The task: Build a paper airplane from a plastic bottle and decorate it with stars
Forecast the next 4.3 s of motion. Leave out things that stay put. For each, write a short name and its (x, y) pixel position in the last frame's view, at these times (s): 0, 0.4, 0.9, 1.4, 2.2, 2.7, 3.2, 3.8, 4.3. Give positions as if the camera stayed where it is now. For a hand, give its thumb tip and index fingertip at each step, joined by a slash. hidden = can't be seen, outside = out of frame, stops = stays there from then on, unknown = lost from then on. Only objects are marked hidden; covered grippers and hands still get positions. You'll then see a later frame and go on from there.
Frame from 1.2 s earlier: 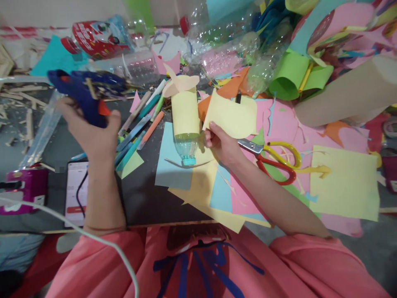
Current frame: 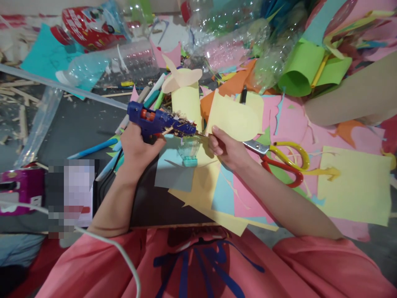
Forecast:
blue hot glue gun: (155, 123) (155, 122) (154, 121) (151, 120) (146, 116) (142, 114) (141, 114) (140, 114) (136, 111)
yellow paper wing: (233, 118) (234, 118) (232, 119) (229, 122) (228, 124) stops
left hand: (157, 136)/(146, 126) (156, 137)/(145, 126) (153, 136)/(142, 128) (151, 135)/(142, 127) (148, 133)/(140, 123) (148, 130)/(139, 123) unknown
right hand: (211, 115)/(216, 147) (211, 114)/(217, 147) (208, 122)/(217, 149) (207, 128)/(217, 152) (206, 134)/(218, 154) (204, 135)/(218, 154) (205, 136)/(219, 153) (203, 136)/(219, 154) (201, 138)/(218, 153)

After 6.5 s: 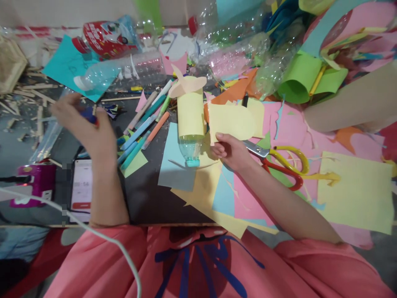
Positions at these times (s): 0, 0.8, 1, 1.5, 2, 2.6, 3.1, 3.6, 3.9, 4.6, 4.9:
plastic bottle airplane body with yellow wrap and propeller: (190, 120) (192, 127) (191, 130) (191, 133) stops
right hand: (211, 133)/(224, 148) (214, 129)/(212, 129) (212, 133)/(211, 134) (213, 134)/(211, 134) (209, 138)/(210, 143) (209, 138)/(210, 142) (208, 138)/(209, 142) (207, 138)/(208, 143) (205, 135)/(216, 147) (204, 138)/(211, 148) (202, 140)/(210, 146)

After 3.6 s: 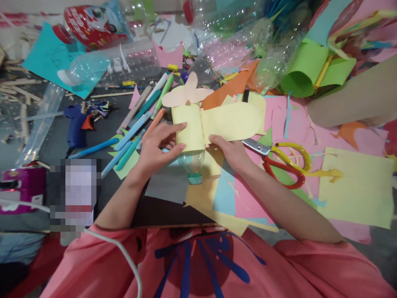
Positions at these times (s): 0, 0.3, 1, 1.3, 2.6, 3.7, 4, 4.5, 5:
yellow paper wing: (233, 121) (232, 120) (232, 123) (231, 122) (229, 127) (229, 124) (210, 123) stops
yellow paper wing: (259, 101) (259, 101) (259, 101) (259, 101) (259, 101) (259, 101) (259, 101) (254, 105) (233, 108)
right hand: (205, 136)/(207, 142) (204, 133)/(215, 146) (203, 136)/(210, 146) (201, 139)/(209, 144) (199, 137)/(208, 149) (207, 132)/(213, 140) (274, 102)/(272, 102) (261, 116)/(258, 119) unknown

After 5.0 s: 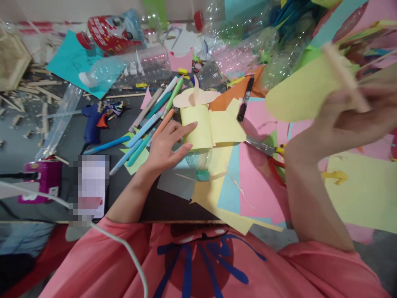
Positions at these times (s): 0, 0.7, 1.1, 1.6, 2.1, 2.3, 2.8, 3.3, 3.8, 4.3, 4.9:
blue hot glue gun: (94, 118) (94, 118) (94, 118) (94, 118) (94, 118) (94, 118) (102, 111) (100, 104) (97, 96) (155, 113) (164, 122)
yellow paper wing: (241, 108) (203, 111) (222, 106) (235, 124) (242, 141) (243, 145) (259, 123) (260, 121) (257, 123) (246, 126) (241, 125)
left hand: (191, 145)/(197, 125) (167, 133)/(189, 123) (158, 132)/(189, 132) (186, 163)/(208, 154) (190, 164)/(203, 161) (186, 160)/(199, 154) (121, 111)/(106, 107) unknown

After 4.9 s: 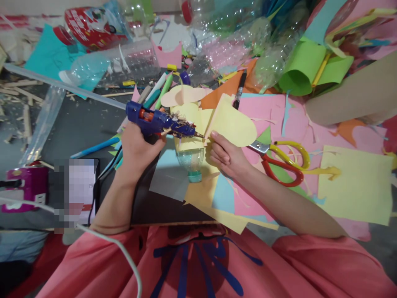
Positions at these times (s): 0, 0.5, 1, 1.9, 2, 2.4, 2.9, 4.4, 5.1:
blue hot glue gun: (154, 123) (155, 123) (153, 122) (151, 122) (151, 122) (150, 121) (149, 121) (139, 115) (136, 113)
yellow paper wing: (231, 125) (231, 125) (231, 125) (229, 127) (229, 127) (229, 127) (228, 129) (223, 130) (222, 130)
left hand: (159, 135)/(147, 122) (157, 137)/(147, 123) (156, 137)/(146, 126) (154, 135)/(144, 128) (154, 135)/(144, 129) (153, 135)/(142, 128) (152, 134)/(142, 127) (148, 129)/(134, 111) (143, 124)/(133, 114)
right hand: (204, 126)/(221, 150) (204, 126)/(221, 151) (203, 127)/(219, 150) (206, 132)/(215, 151) (207, 133)/(214, 151) (205, 134)/(218, 156) (205, 138)/(221, 160) (202, 142)/(223, 164) (201, 145)/(223, 165)

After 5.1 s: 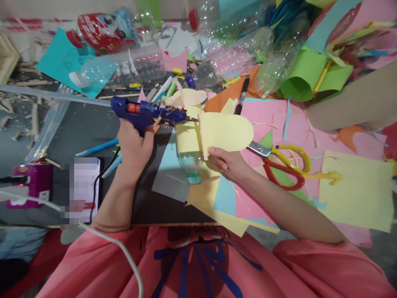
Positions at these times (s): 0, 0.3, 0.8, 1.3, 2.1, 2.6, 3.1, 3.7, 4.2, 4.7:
blue hot glue gun: (142, 114) (141, 113) (139, 112) (139, 112) (82, 105) (90, 111) stops
plastic bottle airplane body with yellow wrap and propeller: (189, 135) (189, 135) (189, 135) (189, 135) (189, 135) (189, 135) (189, 135) (189, 130) (185, 127) (200, 131)
yellow paper wing: hidden hidden hidden hidden hidden (233, 130) (233, 130) (227, 117) (219, 116) (243, 127)
yellow paper wing: (226, 132) (225, 132) (225, 133) (225, 133) (221, 129) (205, 148) (185, 141) (119, 111) (114, 117) (144, 124)
left hand: (148, 125)/(138, 114) (148, 125)/(134, 108) (149, 123)/(132, 106) (149, 126)/(131, 109) (112, 118)/(81, 108) (177, 130)/(175, 149) (186, 141)/(175, 146) (118, 114)/(120, 114) (112, 122)/(116, 111) (149, 127)/(148, 125)
right hand: (205, 146)/(225, 167) (205, 146)/(225, 167) (205, 146)/(226, 167) (204, 148)/(225, 167) (209, 151)/(224, 162) (208, 180)/(194, 164) (204, 177)/(215, 179) (201, 150)/(206, 150) (198, 127)/(206, 139) (212, 139)/(219, 147)

